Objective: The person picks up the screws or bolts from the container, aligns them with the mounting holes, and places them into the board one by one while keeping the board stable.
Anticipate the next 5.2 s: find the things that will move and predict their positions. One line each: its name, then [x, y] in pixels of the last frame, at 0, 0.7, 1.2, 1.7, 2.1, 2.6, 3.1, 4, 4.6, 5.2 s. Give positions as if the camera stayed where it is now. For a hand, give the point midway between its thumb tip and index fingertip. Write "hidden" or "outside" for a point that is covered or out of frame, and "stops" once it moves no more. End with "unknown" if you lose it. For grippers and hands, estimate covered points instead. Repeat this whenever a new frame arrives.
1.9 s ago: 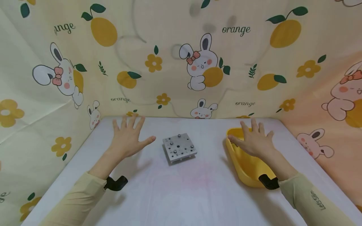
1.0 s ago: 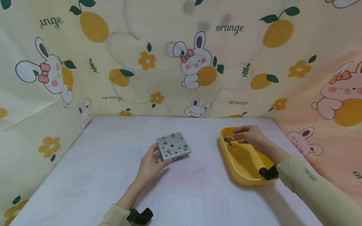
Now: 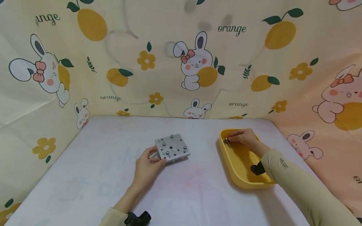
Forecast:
large silver bolt: hidden hidden [228, 134] [207, 125] [184, 137] [172, 145] [167, 150] [172, 144] [171, 146] [170, 148]
right hand: [232, 138] [226, 142] [230, 134] [215, 119] [193, 131] [177, 140] [171, 146] [178, 138] [175, 142] [228, 123]

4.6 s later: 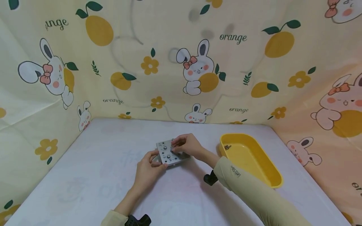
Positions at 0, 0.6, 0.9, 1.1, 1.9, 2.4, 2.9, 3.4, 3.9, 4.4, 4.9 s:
right hand: [177, 146] [229, 127] [232, 139] [232, 143] [231, 147] [230, 149] [229, 148] [228, 150] [226, 149] stops

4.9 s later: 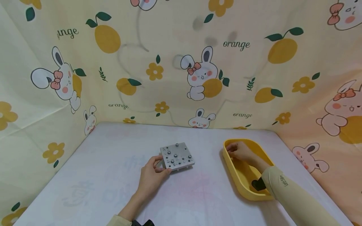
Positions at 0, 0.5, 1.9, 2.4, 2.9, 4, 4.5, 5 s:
small silver screw: hidden [228, 147] [175, 158] [170, 163] stops
right hand: [229, 153] [231, 143] [180, 155] [175, 162] [174, 163] [195, 150] [235, 142] [234, 152]

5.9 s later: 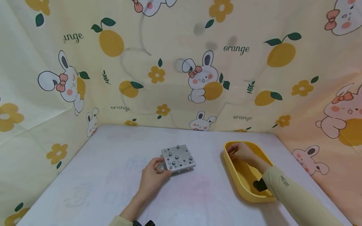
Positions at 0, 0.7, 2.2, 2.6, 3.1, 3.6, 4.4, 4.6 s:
small silver screw: hidden hidden hidden [232, 157] [232, 147] [218, 141] [187, 155] [182, 159]
right hand: [230, 156] [232, 158] [236, 164] [235, 160] [236, 146] [222, 138] [191, 153] [187, 157]

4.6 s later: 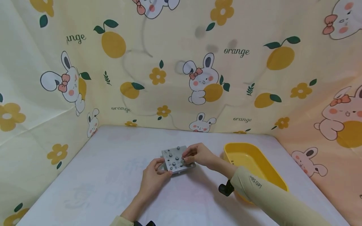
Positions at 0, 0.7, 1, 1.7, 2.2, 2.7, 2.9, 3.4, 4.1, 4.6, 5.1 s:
right hand: [188, 158] [185, 161] [184, 162] [185, 162] [185, 163] [186, 163] [194, 153] [234, 141] [233, 160] [233, 162] [232, 163]

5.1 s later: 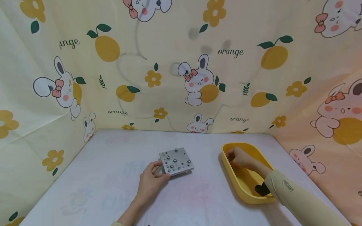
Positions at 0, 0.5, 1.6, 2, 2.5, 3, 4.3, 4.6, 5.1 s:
thin silver screw: hidden [229, 158] [197, 153] [186, 160] [184, 161] stops
right hand: [230, 164] [232, 159] [201, 149] [191, 157] [189, 158] [189, 159] [186, 162] [186, 162] [218, 139]

